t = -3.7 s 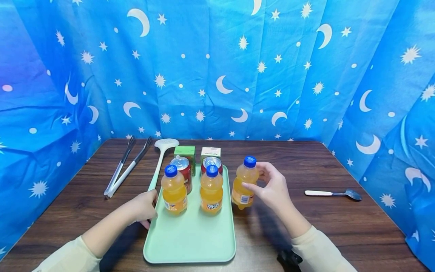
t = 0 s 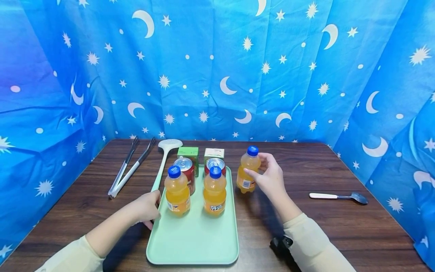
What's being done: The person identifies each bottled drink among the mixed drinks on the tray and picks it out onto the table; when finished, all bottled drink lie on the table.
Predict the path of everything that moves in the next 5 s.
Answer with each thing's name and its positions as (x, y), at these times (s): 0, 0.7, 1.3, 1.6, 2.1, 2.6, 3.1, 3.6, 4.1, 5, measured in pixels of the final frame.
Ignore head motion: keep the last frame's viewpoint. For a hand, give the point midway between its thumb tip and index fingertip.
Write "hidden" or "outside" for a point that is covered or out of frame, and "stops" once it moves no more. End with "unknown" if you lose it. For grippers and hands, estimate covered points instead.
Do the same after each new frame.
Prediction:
right hand: (255, 162) (254, 161) (255, 161) (255, 161) (255, 161) (255, 162) (255, 160) (259, 159) (262, 162) (262, 167)

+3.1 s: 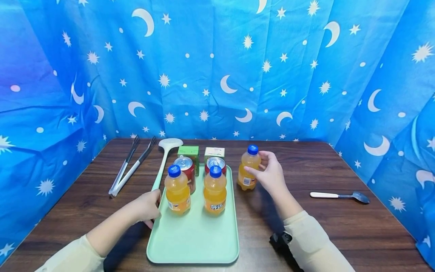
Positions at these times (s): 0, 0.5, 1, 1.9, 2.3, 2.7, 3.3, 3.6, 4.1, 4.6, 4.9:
right hand: (256, 159) (260, 158) (263, 161) (262, 167) (262, 169) (263, 171) unknown

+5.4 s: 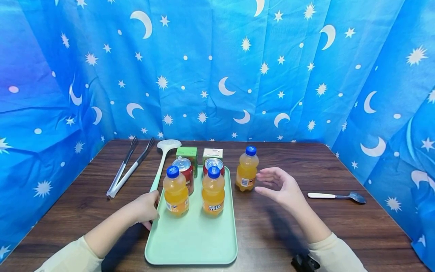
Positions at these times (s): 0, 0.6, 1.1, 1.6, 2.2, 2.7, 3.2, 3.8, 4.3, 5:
right hand: (262, 180) (258, 181) (255, 181) (250, 181) (245, 182) (241, 182) (236, 181) (231, 181) (229, 182) (225, 183)

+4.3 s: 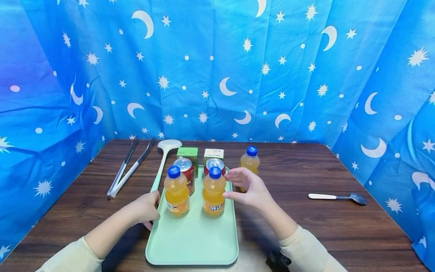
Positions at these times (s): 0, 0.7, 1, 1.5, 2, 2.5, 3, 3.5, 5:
right hand: (230, 183) (226, 184) (225, 184) (224, 184) (223, 184) (222, 184) (220, 183) stops

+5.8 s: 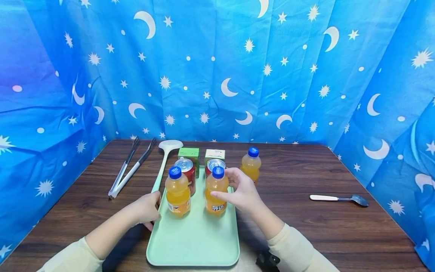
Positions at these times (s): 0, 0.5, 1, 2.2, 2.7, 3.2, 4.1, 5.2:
orange soda bottle with blue cap: (217, 193) (219, 190) (220, 189) (225, 189) (227, 189) (228, 189) (233, 189) (238, 190)
right hand: (220, 182) (222, 180) (224, 179) (228, 179) (231, 179) (234, 179) (238, 179) (243, 178)

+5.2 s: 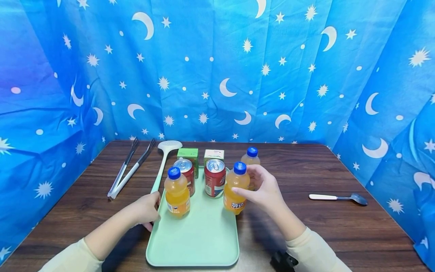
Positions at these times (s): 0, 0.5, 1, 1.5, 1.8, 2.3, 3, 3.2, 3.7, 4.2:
orange soda bottle with blue cap: (237, 190) (239, 190) (242, 190) (244, 191) (246, 191) (249, 192) (253, 194) stops
right hand: (241, 178) (244, 178) (247, 179) (250, 179) (251, 180) (255, 180) (258, 182) stops

